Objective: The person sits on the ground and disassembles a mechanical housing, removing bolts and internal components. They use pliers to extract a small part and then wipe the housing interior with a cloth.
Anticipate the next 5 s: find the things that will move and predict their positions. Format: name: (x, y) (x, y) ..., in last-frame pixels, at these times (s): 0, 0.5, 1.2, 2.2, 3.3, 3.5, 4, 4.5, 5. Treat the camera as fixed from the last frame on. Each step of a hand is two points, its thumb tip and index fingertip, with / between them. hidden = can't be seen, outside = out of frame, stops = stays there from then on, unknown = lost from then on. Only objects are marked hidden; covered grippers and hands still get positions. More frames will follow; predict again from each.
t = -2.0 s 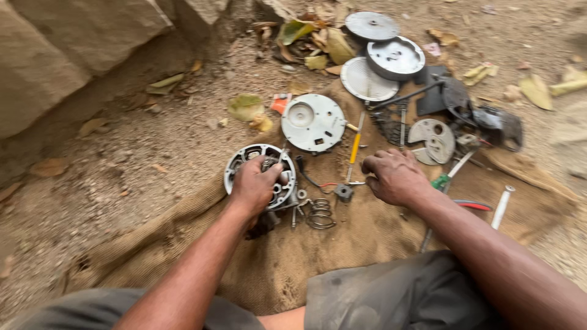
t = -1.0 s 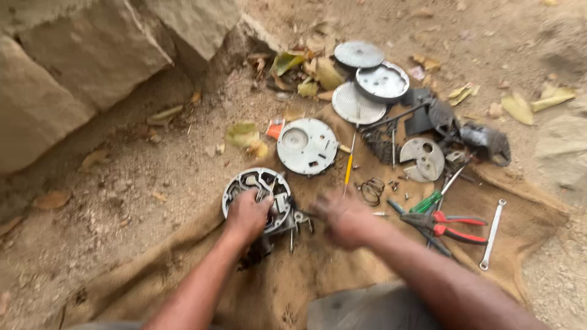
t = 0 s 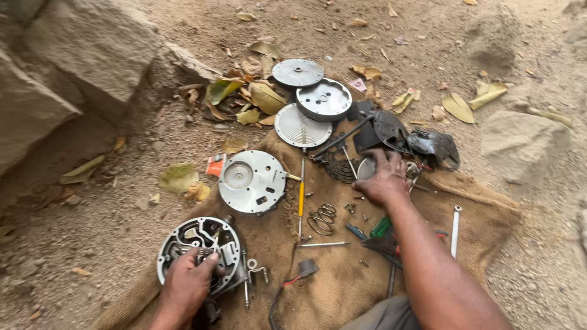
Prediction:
grooved metal disc with slot: (371, 171) (433, 186) (373, 211) stops
coiled dark chain: (339, 166) (339, 166) (339, 166) (384, 142) (382, 169) stops
round black metal cover: (392, 131) (392, 131) (392, 131) (402, 120) (381, 133) stops
bunch of long bolts: (205, 257) (206, 254) (210, 256) (206, 256) (202, 260) (215, 257) (219, 260) stops
left hand: (215, 255)/(217, 268) (212, 253)/(215, 264) (216, 255)/(219, 266) (213, 255)/(203, 250) (214, 255)/(218, 265) (224, 258)/(228, 266) (230, 263)/(233, 270) (228, 267)/(229, 272) (230, 268)/(229, 270)
right hand: (354, 188)/(370, 152) (452, 172)/(461, 153) (407, 163)/(412, 156) (384, 164)/(392, 143) (331, 188)/(333, 177) (328, 184)/(330, 186) (268, 229)/(263, 230) (266, 240)/(268, 239) (262, 247)/(264, 243)

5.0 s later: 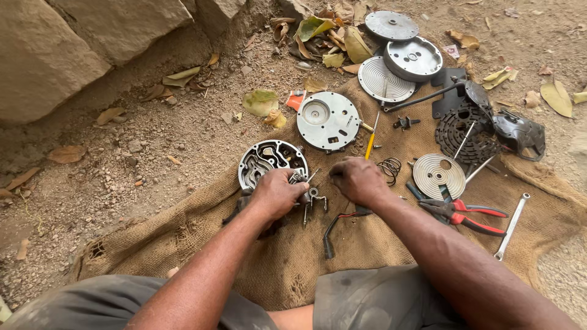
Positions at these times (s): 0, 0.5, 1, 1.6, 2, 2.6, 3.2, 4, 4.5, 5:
right hand: (331, 181)/(332, 179) (335, 168)/(334, 168) (334, 167)/(333, 167) (327, 175)/(328, 170) (340, 170)/(336, 162) (330, 173)/(329, 167) (330, 174)/(330, 171) (330, 181)/(326, 176) stops

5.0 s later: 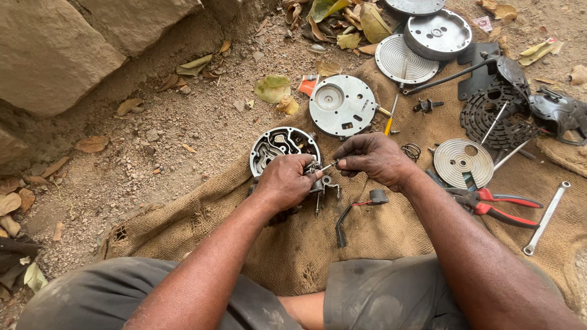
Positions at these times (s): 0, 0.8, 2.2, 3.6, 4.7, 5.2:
bunch of long bolts: (312, 169) (313, 166) (306, 159) stops
left hand: (322, 173)/(311, 177) (324, 172)/(310, 175) (318, 164)/(313, 177) (319, 163)/(315, 166) stops
right hand: (339, 162)/(336, 157) (336, 151)/(343, 167) (340, 162)/(335, 157) (332, 143)/(349, 170) (331, 161)/(335, 160) (327, 151)/(338, 169)

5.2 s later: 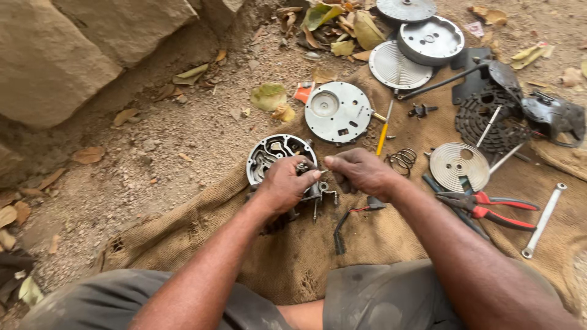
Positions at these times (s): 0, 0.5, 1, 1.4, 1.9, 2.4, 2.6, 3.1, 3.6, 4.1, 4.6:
bunch of long bolts: (304, 168) (301, 167) (303, 163) (304, 164) (303, 165) (304, 166) (306, 164) (290, 184) (296, 188) (301, 166) (296, 163)
long silver bolt: (488, 126) (488, 126) (488, 126) (488, 126) (488, 126) (488, 126) (488, 126) (488, 126) (488, 126) (488, 126) (508, 118)
long silver bolt: (324, 171) (324, 168) (324, 167) (323, 168) (325, 169) (325, 170) (320, 168) (336, 174) (339, 179) hidden hidden
left hand: (320, 173)/(316, 175) (319, 172)/(315, 175) (318, 168)/(315, 168) (320, 170)/(317, 173) (320, 172)/(317, 179) (320, 170)/(318, 173) (320, 169)/(318, 173) (278, 137)/(303, 158) (281, 133)/(311, 160) (309, 172)/(310, 169) (304, 170)/(306, 162)
right hand: (326, 161)/(337, 178) (333, 155)/(336, 170) (327, 161)/(331, 170) (326, 160)/(332, 173) (326, 158)/(340, 177) (323, 160)/(331, 173) (322, 164)/(326, 173) (347, 160)/(345, 156) (335, 156)/(327, 150) (443, 95)/(447, 91) (481, 128)/(518, 121)

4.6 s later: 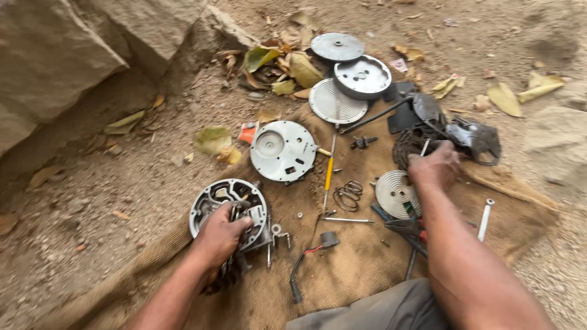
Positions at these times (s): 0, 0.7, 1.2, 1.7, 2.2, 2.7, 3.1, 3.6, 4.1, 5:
bunch of long bolts: (238, 213) (237, 213) (238, 213) (241, 213) (249, 216) (246, 213) (243, 212) (243, 213) (248, 216) (239, 245)
long silver bolt: (425, 148) (409, 158) (343, 141) (266, 204) (265, 193) (272, 191) (263, 195) (255, 187) (259, 192) (260, 206)
left hand: (248, 220)/(250, 210) (248, 219)/(251, 209) (252, 216)/(255, 216) (259, 217)/(259, 218) (265, 218)/(264, 224) (256, 214)/(255, 218) (258, 214)/(259, 217) (258, 215)/(258, 216) (261, 216)/(259, 218) (243, 200)/(251, 216)
right hand: (408, 156)/(436, 147) (415, 142)/(426, 143) (355, 131)/(350, 128) (284, 185)/(277, 183) (280, 177)/(281, 179) (273, 183)/(272, 176) (267, 181)/(269, 184) (270, 189)/(267, 186) (260, 187)/(270, 187) (262, 201)/(266, 194)

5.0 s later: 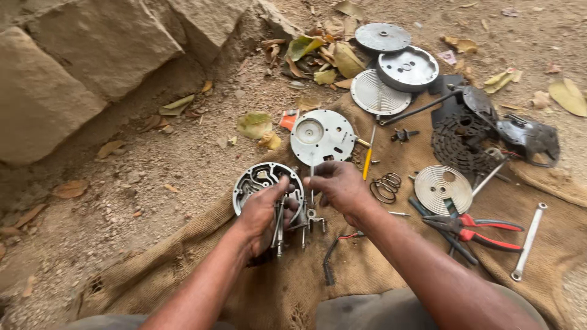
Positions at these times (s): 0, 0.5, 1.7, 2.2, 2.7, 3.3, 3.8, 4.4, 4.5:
coiled dark chain: (463, 145) (463, 145) (484, 161) outside (496, 178) stops
round black metal cover: (480, 105) (480, 105) (480, 105) outside (543, 125) (529, 139) stops
bunch of long bolts: (279, 223) (277, 218) (278, 220) (278, 213) (276, 214) (271, 218) (282, 216) (272, 204) (269, 201)
left hand: (285, 180)/(291, 197) (288, 189)/(294, 193) (292, 191)/(297, 198) (288, 193)/(294, 199) (284, 188)/(292, 201) (281, 190)/(287, 200) (289, 186)/(295, 195) (291, 179)/(290, 192) (290, 179)/(289, 188)
right hand: (304, 183)/(307, 177) (408, 160)/(424, 140) (473, 174)/(519, 167) (565, 142)/outside (520, 141)/(526, 135) (439, 143)/(443, 133) (406, 157)/(399, 151) (306, 234)/(304, 231) (306, 236)/(302, 233)

